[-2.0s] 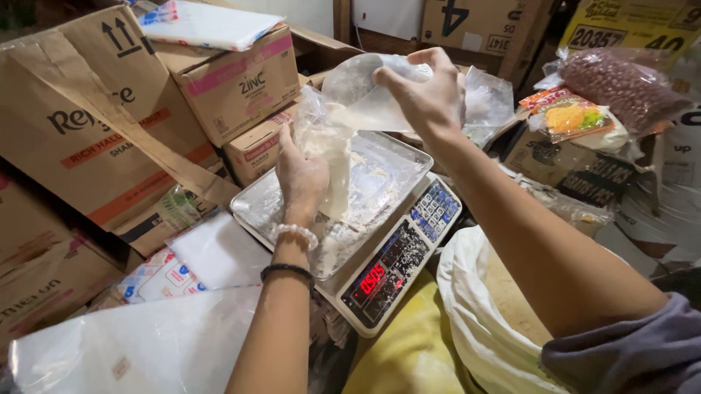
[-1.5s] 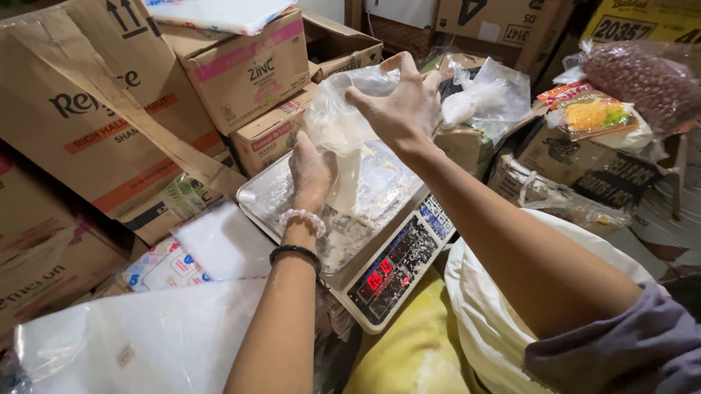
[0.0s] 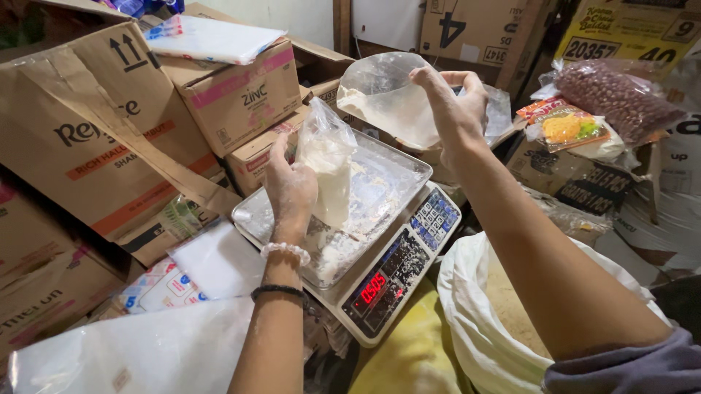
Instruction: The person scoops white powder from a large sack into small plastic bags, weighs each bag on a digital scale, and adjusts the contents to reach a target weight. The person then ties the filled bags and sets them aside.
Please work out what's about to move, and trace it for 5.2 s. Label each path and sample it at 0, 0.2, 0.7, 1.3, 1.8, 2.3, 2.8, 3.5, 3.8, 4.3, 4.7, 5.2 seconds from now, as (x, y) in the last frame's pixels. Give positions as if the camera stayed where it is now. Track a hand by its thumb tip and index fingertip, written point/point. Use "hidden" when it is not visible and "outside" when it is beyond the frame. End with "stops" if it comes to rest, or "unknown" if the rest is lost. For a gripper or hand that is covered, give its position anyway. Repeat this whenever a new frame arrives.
translucent plastic scoop: (389, 100) (393, 96) (414, 103) (480, 150) (539, 196) (568, 250) (565, 289) hidden hidden hidden hidden hidden
left hand: (295, 162)/(285, 133) (299, 158)/(286, 129) (321, 152)/(310, 111) (426, 184)/(411, 136) (489, 221)/(476, 177) (527, 268)/(522, 237) (535, 290)/(523, 263) (485, 228)/(473, 193) (448, 208)/(439, 178) (398, 188)/(385, 161) (372, 182)/(361, 154) (348, 175)/(339, 151)
right hand: (416, 75)/(440, 79) (424, 73)/(445, 77) (449, 84)/(469, 83) (521, 134)/(536, 135) (584, 186)/(597, 189) (612, 248)/(624, 244) (593, 270)/(620, 271) (501, 202)/(504, 199) (451, 179)/(453, 179) (402, 162)/(407, 165) (379, 152)/(385, 157) (357, 135)/(356, 146)

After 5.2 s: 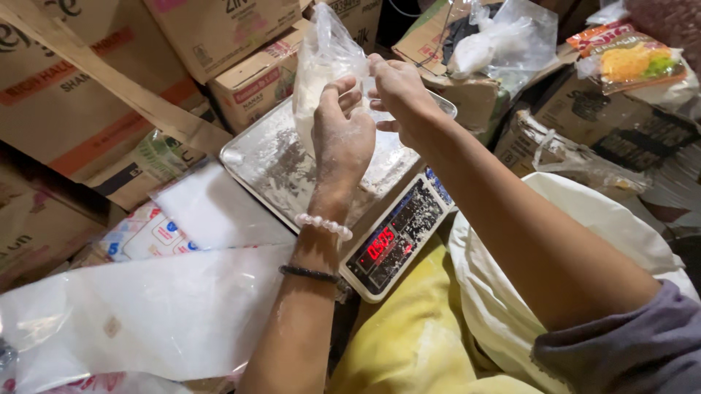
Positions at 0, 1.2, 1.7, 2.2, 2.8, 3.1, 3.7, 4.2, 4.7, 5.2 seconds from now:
small clear plastic bag of white powder: (321, 77) (325, 91) (329, 96) (325, 86) (341, 136) (342, 136) (345, 145) (361, 151) (359, 167) (364, 159)
left hand: (360, 110)/(350, 78) outside/(259, 0) outside (286, 22)/outside (368, 21)/(364, 30) (362, 88)/(336, 18) (338, 82)/(307, 76) (360, 73)/(338, 90) (362, 87)/(337, 77) (370, 95)/(361, 109)
right hand: (372, 56)/(369, 72) outside outside outside (323, 115)/(324, 95) (327, 63)/(315, 71) (310, 88)/(314, 80) (297, 46)/(310, 45) (361, 113)/(322, 66) (367, 95)/(402, 97)

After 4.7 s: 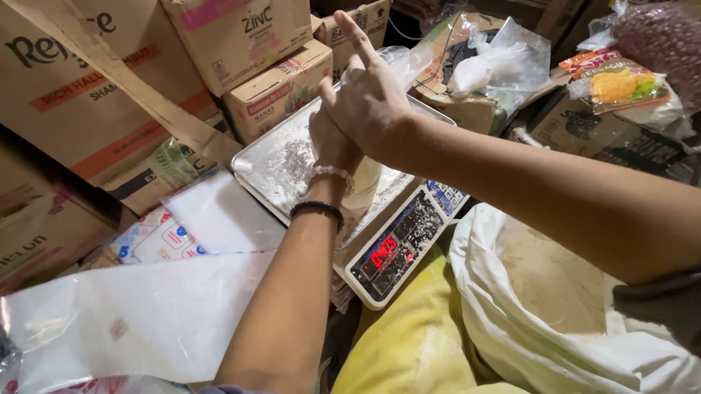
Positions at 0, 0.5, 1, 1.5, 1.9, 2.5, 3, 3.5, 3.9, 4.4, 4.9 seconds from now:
small clear plastic bag of white powder: (365, 175) (369, 169) (353, 172) (348, 162) (356, 157) (371, 140) (352, 155) (364, 165) (354, 184) (352, 164) (356, 171)
left hand: (370, 100)/(347, 91) (377, 108)/(368, 121) (366, 97)/(366, 128) (339, 104)/(340, 82) (362, 96)/(377, 95) (350, 81)/(345, 84) (350, 91)/(336, 100) (352, 91)/(348, 102) (362, 95)/(354, 114) (356, 129)/(353, 124) (336, 141)/(348, 130)
right hand: (369, 123)/(335, 80) (377, 106)/(407, 109) (397, 85)/(391, 82) (357, 66)/(354, 65) (377, 81)/(372, 80) (368, 74)/(361, 71) (362, 88)/(356, 101) (360, 91)/(347, 105) (352, 109)/(331, 126) (366, 113)/(366, 77) (353, 139)/(367, 85)

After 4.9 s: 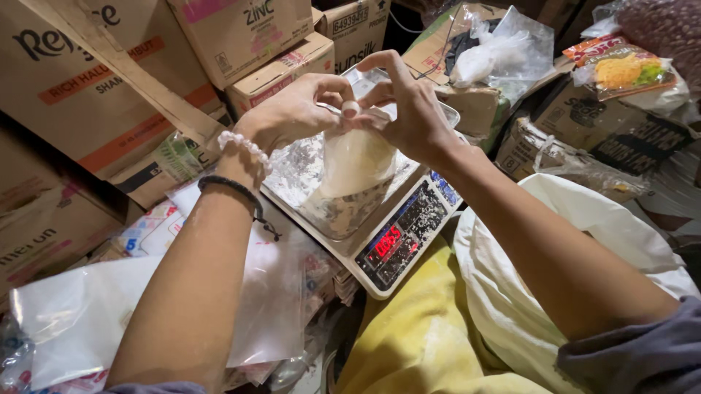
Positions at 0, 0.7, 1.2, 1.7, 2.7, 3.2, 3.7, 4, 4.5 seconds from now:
small clear plastic bag of white powder: (357, 155) (350, 152) (348, 152) (350, 153) (346, 156) (349, 161) (350, 163) (347, 152) (352, 141)
left hand: (337, 126)/(348, 115) (344, 95)/(349, 98) (347, 92)/(345, 92) (349, 94)/(349, 94) (343, 68)/(351, 83) (361, 44)/(358, 70) (354, 44)/(361, 65) (329, 50)/(343, 68) (306, 124)/(313, 133)
right hand: (353, 123)/(366, 67) (350, 100)/(362, 61) (353, 88)/(356, 89) (356, 83)/(364, 85) (351, 101)/(362, 103) (364, 113)/(363, 64) (359, 116)/(361, 69) (357, 97)/(354, 90) (408, 111)/(377, 120)

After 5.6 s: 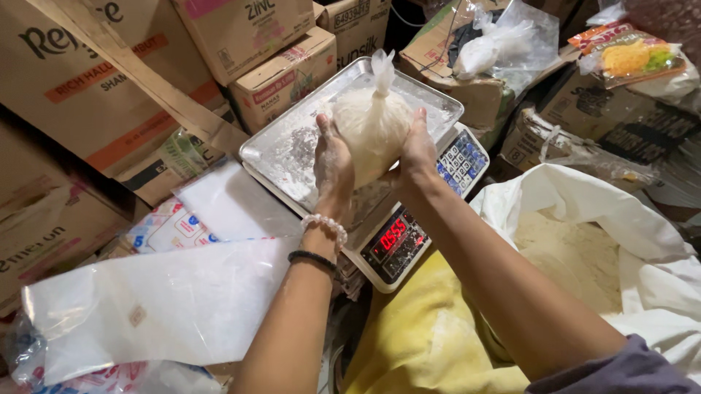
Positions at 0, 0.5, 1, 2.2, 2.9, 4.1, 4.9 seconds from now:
small clear plastic bag of white powder: (371, 129) (404, 121) (472, 126) (673, 195) outside outside outside
left hand: (328, 121)/(333, 122) (350, 109)/(360, 113) (413, 106)/(419, 110) (626, 156)/(624, 162) outside outside outside
right hand: (424, 107)/(389, 116) (466, 98)/(425, 100) (544, 111)/(494, 108) outside outside outside outside

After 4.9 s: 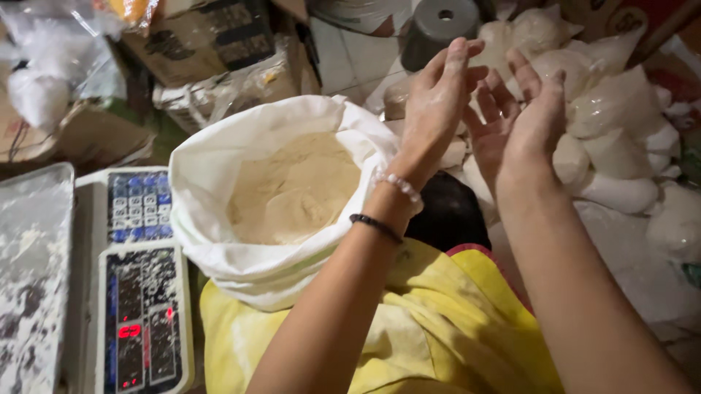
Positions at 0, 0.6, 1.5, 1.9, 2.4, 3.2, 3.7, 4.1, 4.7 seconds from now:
left hand: (457, 47)/(475, 47) (298, 120)/(329, 113) (192, 207)/(227, 186) (126, 258)/(168, 231) outside/(52, 354) outside outside outside outside
right hand: (558, 71)/(512, 54) (384, 110)/(344, 102) (266, 181)/(226, 186) (196, 228)/(164, 234) (73, 364)/(54, 365) outside outside outside outside

